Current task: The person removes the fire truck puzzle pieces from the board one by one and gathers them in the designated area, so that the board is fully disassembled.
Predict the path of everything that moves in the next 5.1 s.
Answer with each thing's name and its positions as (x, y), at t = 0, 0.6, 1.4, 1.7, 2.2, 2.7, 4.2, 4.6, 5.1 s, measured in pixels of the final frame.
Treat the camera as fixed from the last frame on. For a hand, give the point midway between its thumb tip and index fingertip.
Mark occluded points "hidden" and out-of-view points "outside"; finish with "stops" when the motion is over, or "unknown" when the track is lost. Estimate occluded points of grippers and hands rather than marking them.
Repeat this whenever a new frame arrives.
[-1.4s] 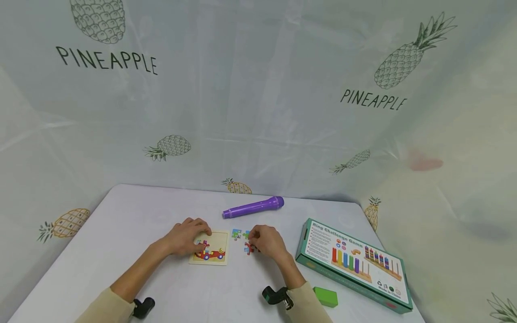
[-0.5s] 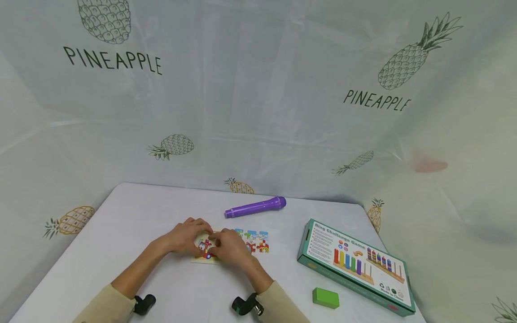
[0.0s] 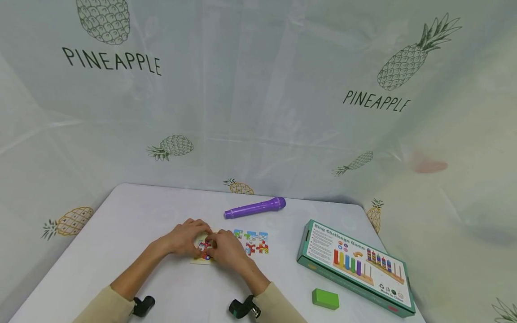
red and white jigsaw piece (truck rear): (205, 245) (204, 246) (206, 246) (216, 242) (235, 247) (236, 247) hidden hidden hidden
right hand: (205, 249) (204, 247) (207, 248) (220, 242) (237, 246) (239, 248) (221, 260) (220, 258) (221, 254)

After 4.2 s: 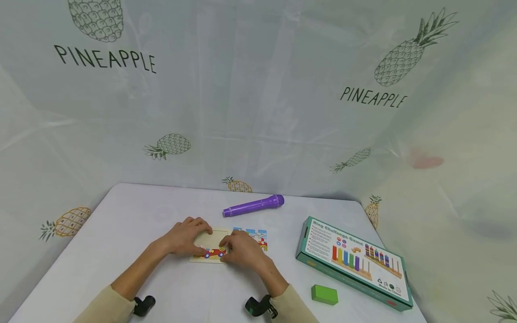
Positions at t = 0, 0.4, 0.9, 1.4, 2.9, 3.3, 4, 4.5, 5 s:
jigsaw corner piece with truck front wheel: (221, 254) (220, 254) (221, 253) (233, 250) (263, 258) stops
right hand: (220, 258) (219, 256) (220, 252) (235, 249) (263, 257) (264, 258) (230, 255) (211, 259) (212, 258)

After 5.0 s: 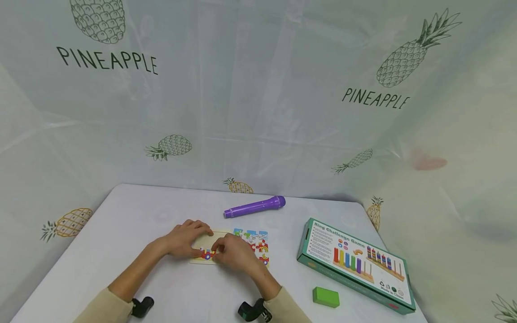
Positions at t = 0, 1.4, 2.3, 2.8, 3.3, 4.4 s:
red jigsaw edge piece with blue wheel: (209, 256) (237, 250) (248, 259) stops
right hand: (213, 259) (241, 252) (252, 261) (254, 262) (253, 261) (201, 257)

